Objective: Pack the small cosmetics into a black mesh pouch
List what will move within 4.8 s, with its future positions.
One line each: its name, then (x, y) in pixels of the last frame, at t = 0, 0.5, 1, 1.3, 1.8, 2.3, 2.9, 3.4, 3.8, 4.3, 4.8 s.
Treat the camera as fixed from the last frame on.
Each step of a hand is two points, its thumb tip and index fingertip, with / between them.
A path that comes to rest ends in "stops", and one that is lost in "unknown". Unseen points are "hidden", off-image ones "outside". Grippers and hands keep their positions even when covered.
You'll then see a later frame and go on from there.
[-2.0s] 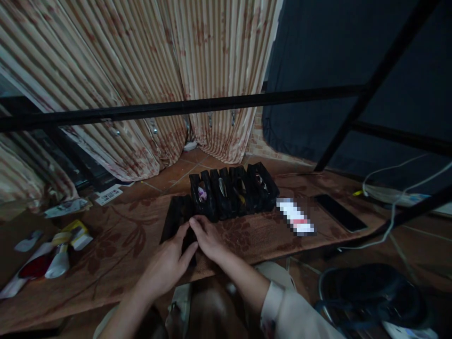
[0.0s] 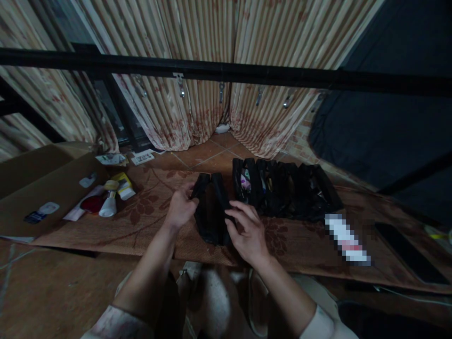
black mesh pouch: (211, 209) (216, 201) (214, 210) (223, 206) (215, 207) (214, 208) (215, 206) (209, 220) (210, 221) (212, 225) (212, 238)
left hand: (197, 201)/(201, 185) (206, 201)/(208, 183) (196, 199)/(200, 188) (217, 202)/(218, 187) (211, 206)/(212, 200) (206, 202)/(205, 197) (202, 189)/(200, 183) (193, 196)/(195, 184) (192, 200)/(202, 190) (199, 201)/(203, 197) (212, 212)/(216, 212)
right hand: (231, 220)/(224, 213) (206, 240)/(204, 218) (212, 246)/(214, 240) (210, 244)/(210, 245) (201, 247)/(211, 239) (209, 244)/(212, 241) (206, 238)/(209, 242) (209, 261)/(211, 261) (208, 259)/(212, 254) (205, 261)/(211, 252) (221, 226)/(216, 215)

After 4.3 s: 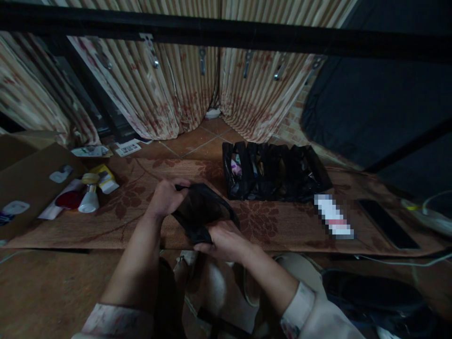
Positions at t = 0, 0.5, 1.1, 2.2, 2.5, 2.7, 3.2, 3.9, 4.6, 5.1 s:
black mesh pouch: (202, 213) (200, 227) (203, 228) (207, 232) (208, 232) (209, 232) (198, 219) (199, 198) (203, 190) (204, 190)
left hand: (187, 190)/(191, 186) (200, 200)/(205, 199) (197, 193)/(200, 187) (205, 204)/(208, 196) (202, 198)/(206, 196) (204, 196)/(207, 196) (189, 188)/(191, 186) unknown
right hand: (195, 250)/(201, 240) (209, 213)/(203, 203) (219, 204)/(213, 199) (223, 207)/(211, 206) (217, 204)/(214, 205) (221, 203)/(215, 202) (183, 261)/(190, 248) (210, 225)/(199, 220) (200, 226)/(198, 222) (200, 226)/(201, 227)

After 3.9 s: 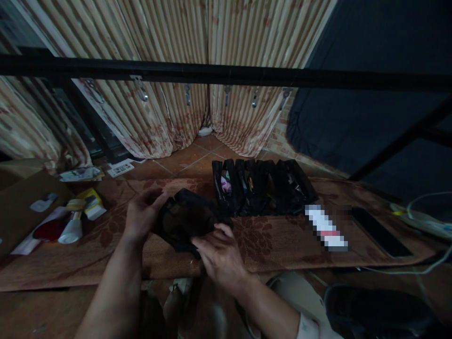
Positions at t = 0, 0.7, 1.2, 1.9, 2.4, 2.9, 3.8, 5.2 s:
black mesh pouch: (187, 220) (193, 211) stops
yellow tube with white cap: (93, 203) (93, 203) (93, 203) (93, 203) (93, 203) (93, 203) hidden (153, 197)
round red case: (49, 230) (49, 230) (49, 230) (49, 230) (49, 230) (49, 230) hidden (110, 234)
long pale pink tube: (37, 232) (37, 232) (37, 232) (37, 232) (37, 232) (37, 232) hidden (111, 222)
right hand: (200, 250)/(188, 245) (190, 251)/(188, 246) (190, 250)/(191, 251) (188, 250)/(192, 251) (190, 248)/(191, 256) (190, 248)/(187, 256) (194, 248)/(185, 252) (187, 252)/(187, 251)

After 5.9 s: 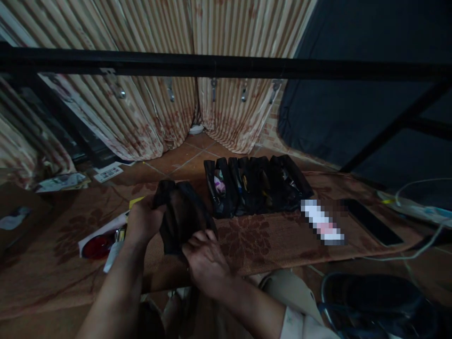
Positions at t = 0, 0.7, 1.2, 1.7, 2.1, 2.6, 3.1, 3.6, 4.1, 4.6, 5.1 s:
black mesh pouch: (184, 217) (187, 206) (184, 216) stops
left hand: (164, 206)/(165, 202) (201, 231)/(207, 228) (188, 260)/(195, 246) (181, 251)/(193, 251) (184, 250)/(192, 253) (185, 249)/(191, 251) (183, 247)/(191, 248) (183, 247)/(190, 251) (183, 249)/(191, 249) (184, 249)/(189, 251) (186, 253)/(192, 249)
right hand: (187, 260)/(186, 258) (188, 256)/(180, 250) (202, 247)/(192, 243) (193, 246)/(192, 247) (193, 242)/(192, 244) (194, 242)/(191, 243) (195, 243)/(192, 243) (195, 244)/(192, 244) (196, 245)/(192, 243) (190, 249)/(192, 242) (190, 243)/(196, 243)

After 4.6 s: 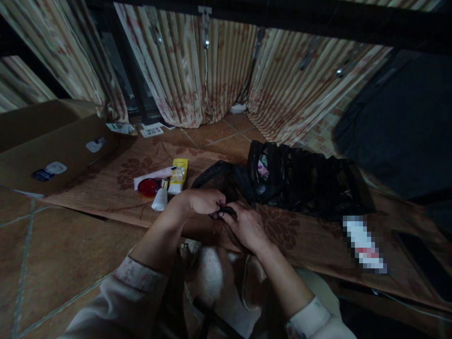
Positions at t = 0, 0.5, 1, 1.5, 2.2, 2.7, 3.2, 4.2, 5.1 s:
right hand: (223, 214)/(224, 209) (225, 209)/(227, 211) (224, 210)/(226, 212) (223, 210)/(227, 212) (223, 209)/(226, 211) (223, 209)/(226, 212) (223, 209)/(226, 213) (226, 207)/(224, 206) (221, 227)/(213, 225)

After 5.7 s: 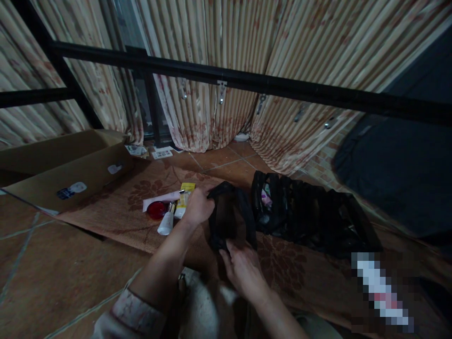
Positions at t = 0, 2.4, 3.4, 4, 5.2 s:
right hand: (225, 251)/(221, 251) (228, 250)/(221, 234) (228, 251)/(220, 234) (227, 252)/(220, 235) (226, 251)/(220, 239)

